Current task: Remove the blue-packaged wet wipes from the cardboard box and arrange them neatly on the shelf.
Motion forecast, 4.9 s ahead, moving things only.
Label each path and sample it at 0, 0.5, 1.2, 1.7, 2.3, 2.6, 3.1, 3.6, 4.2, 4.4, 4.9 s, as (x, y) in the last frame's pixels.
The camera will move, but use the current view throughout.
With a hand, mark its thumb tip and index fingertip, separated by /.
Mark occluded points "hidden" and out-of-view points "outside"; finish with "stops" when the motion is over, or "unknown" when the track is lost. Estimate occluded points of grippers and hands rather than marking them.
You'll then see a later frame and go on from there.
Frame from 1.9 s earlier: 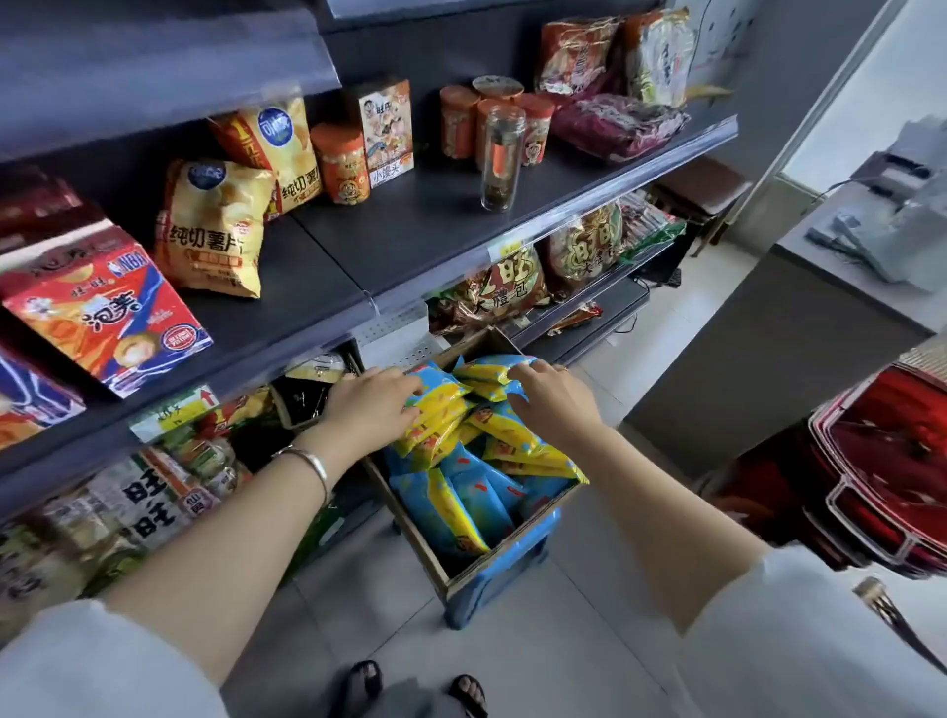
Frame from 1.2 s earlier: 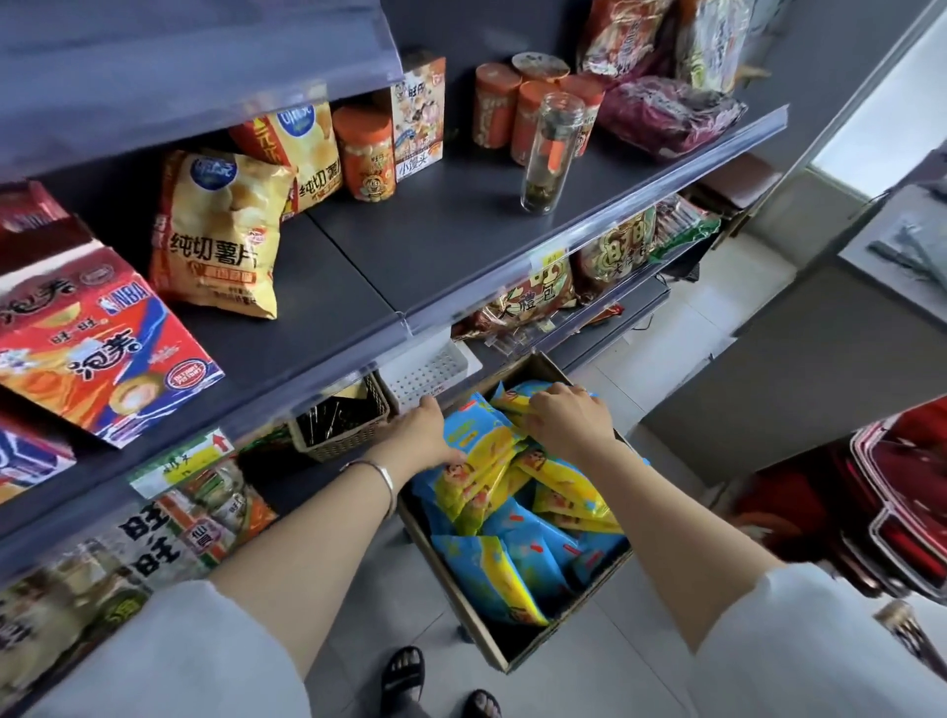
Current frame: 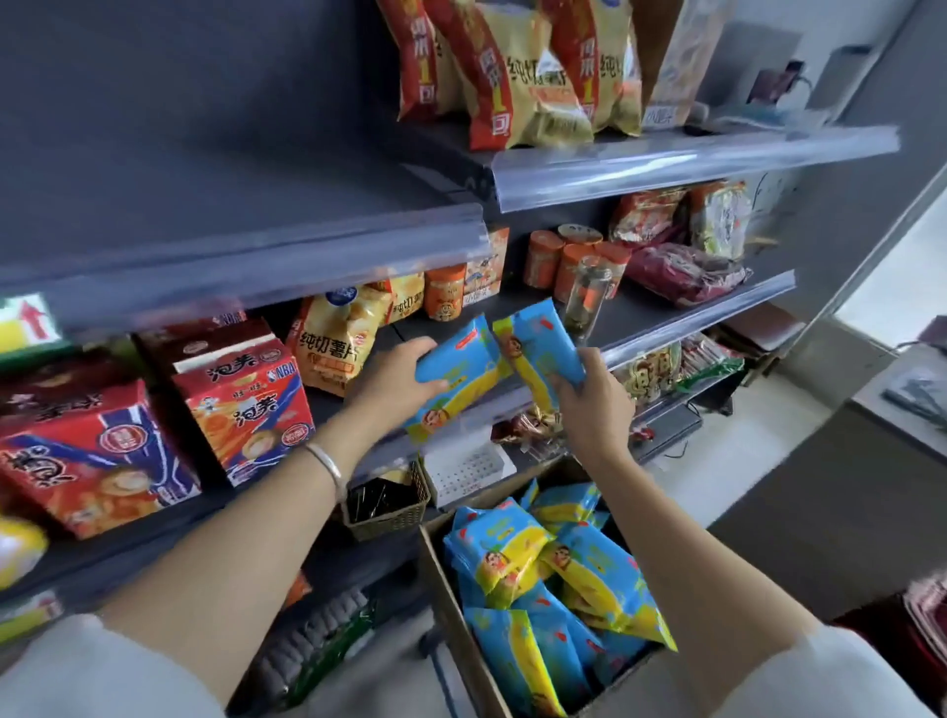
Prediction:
blue and yellow wet wipes pack: (456, 375) outside outside outside outside stops
blue and yellow wet wipes pack: (539, 352) (175, 95) outside outside outside stops
blue and yellow wet wipes pack: (500, 546) (500, 546) (500, 546) (500, 546) (500, 546) (500, 546) (500, 546) (500, 546) (516, 513) (538, 458) (560, 255)
blue and yellow wet wipes pack: (565, 505) (565, 505) (565, 505) (565, 505) (565, 505) (565, 505) (565, 505) (565, 505) (567, 516) (589, 487) (637, 277)
left hand: (449, 382)/(443, 361) outside outside outside outside (190, 70)/(197, 59) (557, 350)/(555, 334) (519, 521)/(501, 498) (521, 512)/(505, 496) (531, 453)/(519, 440) (540, 246)/(528, 222)
right hand: (559, 372)/(569, 357) (230, 148)/(237, 106) outside outside outside (281, 113)/(293, 89) (606, 364)/(606, 346) (572, 480)/(577, 466) (571, 502)/(577, 483) (593, 476)/(600, 459) (649, 283)/(665, 271)

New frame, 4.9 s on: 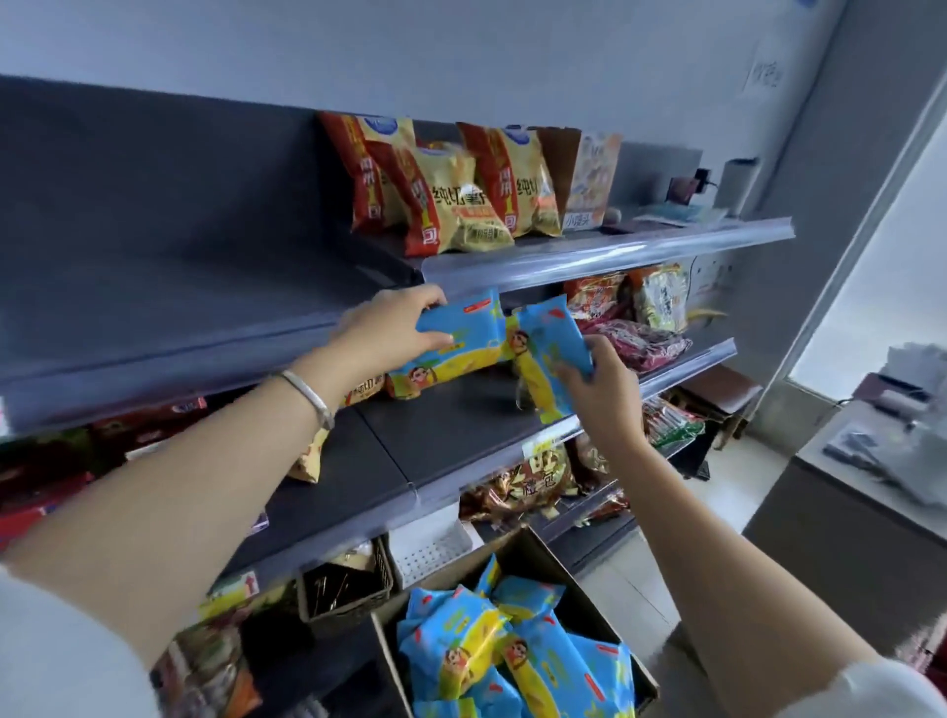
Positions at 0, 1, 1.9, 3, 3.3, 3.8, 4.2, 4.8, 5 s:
blue and yellow wet wipes pack: (451, 343) outside outside outside stops
blue and yellow wet wipes pack: (547, 355) outside outside outside stops
blue and yellow wet wipes pack: (456, 640) (456, 640) (456, 640) (456, 640) (456, 640) (456, 640) (471, 640) (470, 573) (459, 488)
blue and yellow wet wipes pack: (555, 669) (555, 669) (555, 669) (555, 669) (555, 669) (555, 669) (553, 687) (542, 621) (550, 533)
left hand: (455, 334)/(446, 314) outside outside (60, 196)/(63, 187) (321, 270)/(325, 259) (480, 512)/(477, 504) (475, 644)/(454, 590) (473, 565)/(462, 551) (464, 480)/(453, 468)
right hand: (557, 360)/(571, 349) outside outside (137, 205)/(150, 187) (389, 286)/(397, 266) (523, 509)/(525, 495) (521, 648)/(564, 614) (552, 608)/(562, 605) (547, 513)/(555, 503)

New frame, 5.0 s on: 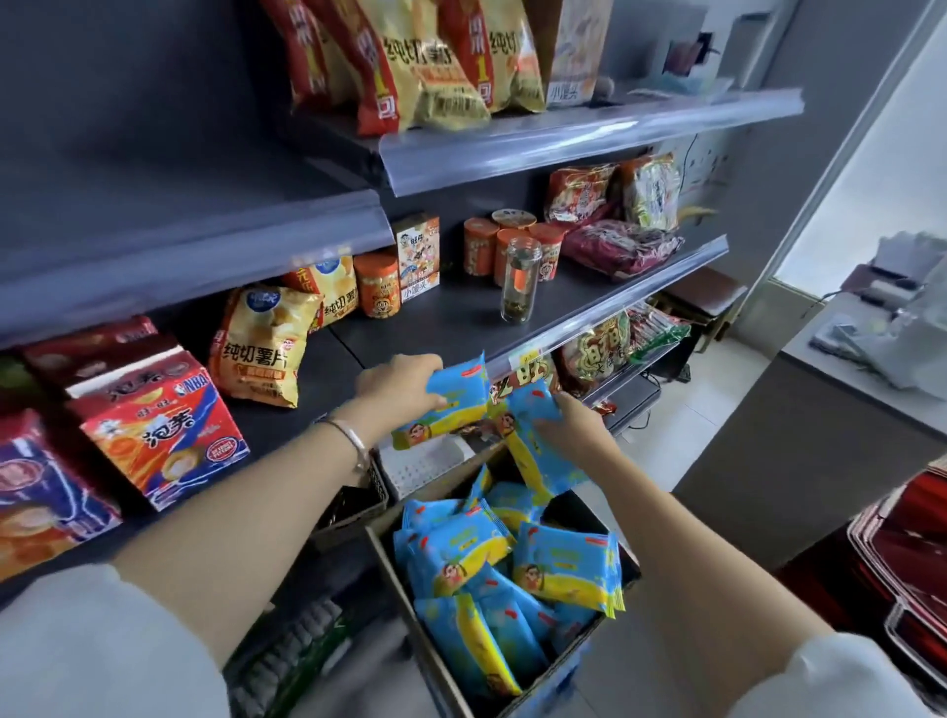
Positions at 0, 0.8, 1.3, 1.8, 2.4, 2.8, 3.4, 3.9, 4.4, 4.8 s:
blue and yellow wet wipes pack: (444, 401) outside outside outside outside outside hidden hidden hidden hidden
blue and yellow wet wipes pack: (540, 440) (43, 38) outside outside outside outside outside hidden hidden hidden
left hand: (449, 393)/(436, 382) outside outside outside outside outside (295, 246)/(294, 229) (480, 469)/(477, 458) (504, 551)/(493, 549) (464, 633)/(476, 608)
right hand: (537, 421)/(545, 410) outside outside outside outside outside (348, 256)/(355, 226) (529, 489)/(529, 460) (550, 567)/(557, 525) (550, 563)/(560, 537)

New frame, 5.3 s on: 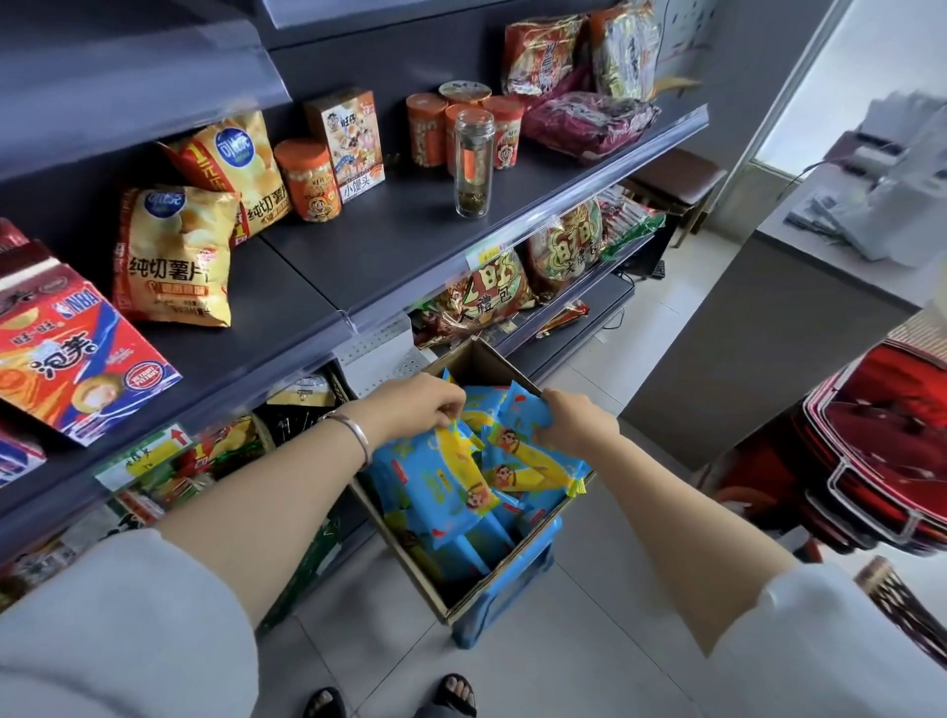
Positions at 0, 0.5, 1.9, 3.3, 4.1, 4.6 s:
blue and yellow wet wipes pack: (438, 481) (474, 466) (313, 154) outside outside hidden
blue and yellow wet wipes pack: (530, 432) (541, 417) (445, 163) outside outside outside
left hand: (448, 416)/(450, 417) (459, 424)/(443, 405) (310, 139)/(288, 101) outside outside outside
right hand: (535, 432)/(546, 412) (548, 412)/(558, 400) (430, 155)/(465, 149) outside outside outside

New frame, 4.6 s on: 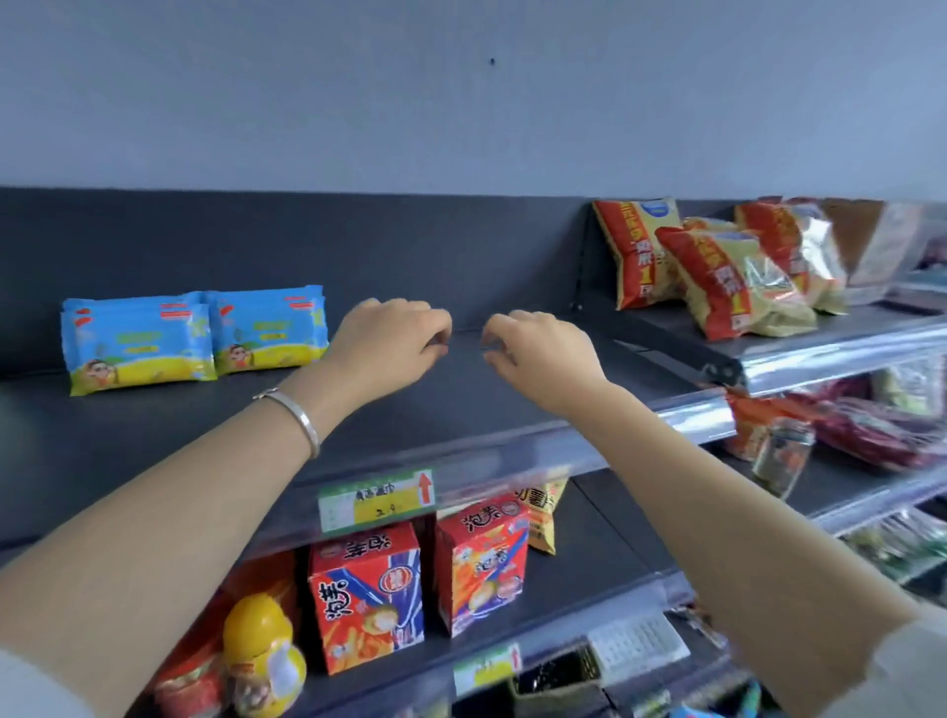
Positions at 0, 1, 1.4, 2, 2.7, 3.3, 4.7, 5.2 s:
blue and yellow wet wipes pack: outside outside outside (823, 608) (525, 318) (131, 342) (167, 346) (167, 346)
blue and yellow wet wipes pack: outside outside outside outside (685, 348) (274, 329) (272, 337) (272, 337)
left hand: (447, 336)/(442, 336) outside outside (833, 609)/(829, 580) (557, 317)/(548, 272) (103, 330)/(103, 295) (228, 316)/(233, 304) (577, 372)/(573, 362)
right hand: (488, 346)/(490, 333) outside outside outside (685, 336)/(692, 293) (275, 320)/(266, 294) (283, 319)/(280, 287) (625, 392)/(623, 361)

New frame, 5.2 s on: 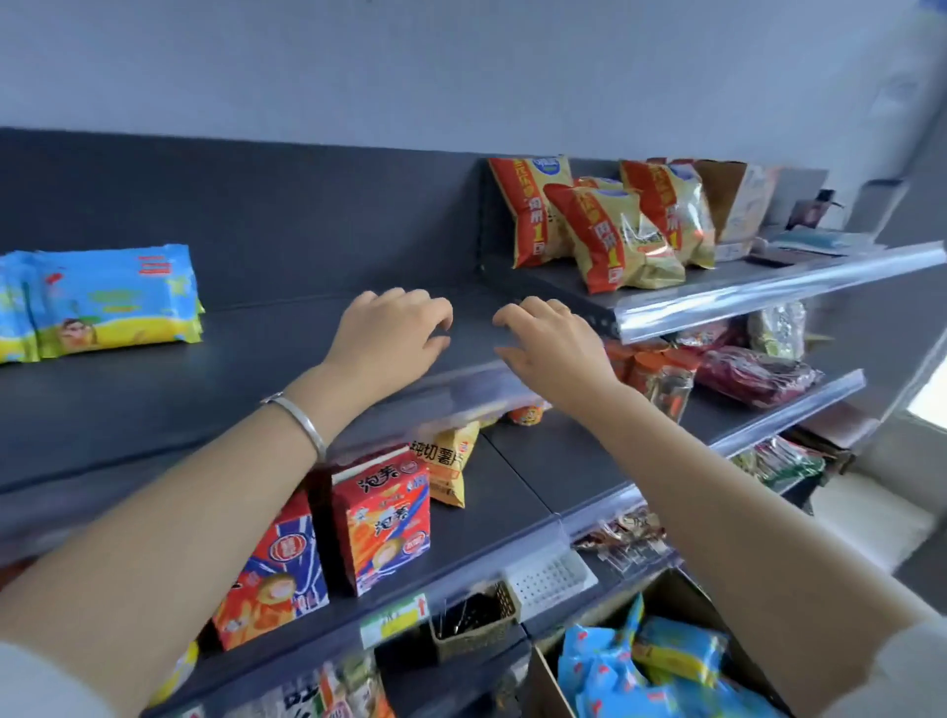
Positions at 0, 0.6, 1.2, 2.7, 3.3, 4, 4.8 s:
blue and yellow wet wipes pack: hidden outside outside (657, 595) (554, 356) outside outside
blue and yellow wet wipes pack: outside outside outside (713, 575) (645, 354) (111, 306) (80, 313)
left hand: (449, 326)/(447, 316) (687, 590)/(681, 581) outside (657, 586)/(646, 560) (538, 341)/(530, 307) outside outside
right hand: (499, 343)/(499, 314) (717, 593)/(706, 562) (744, 691)/(737, 673) (724, 575)/(714, 547) (635, 345)/(646, 331) (117, 300)/(119, 265) (79, 302)/(73, 262)

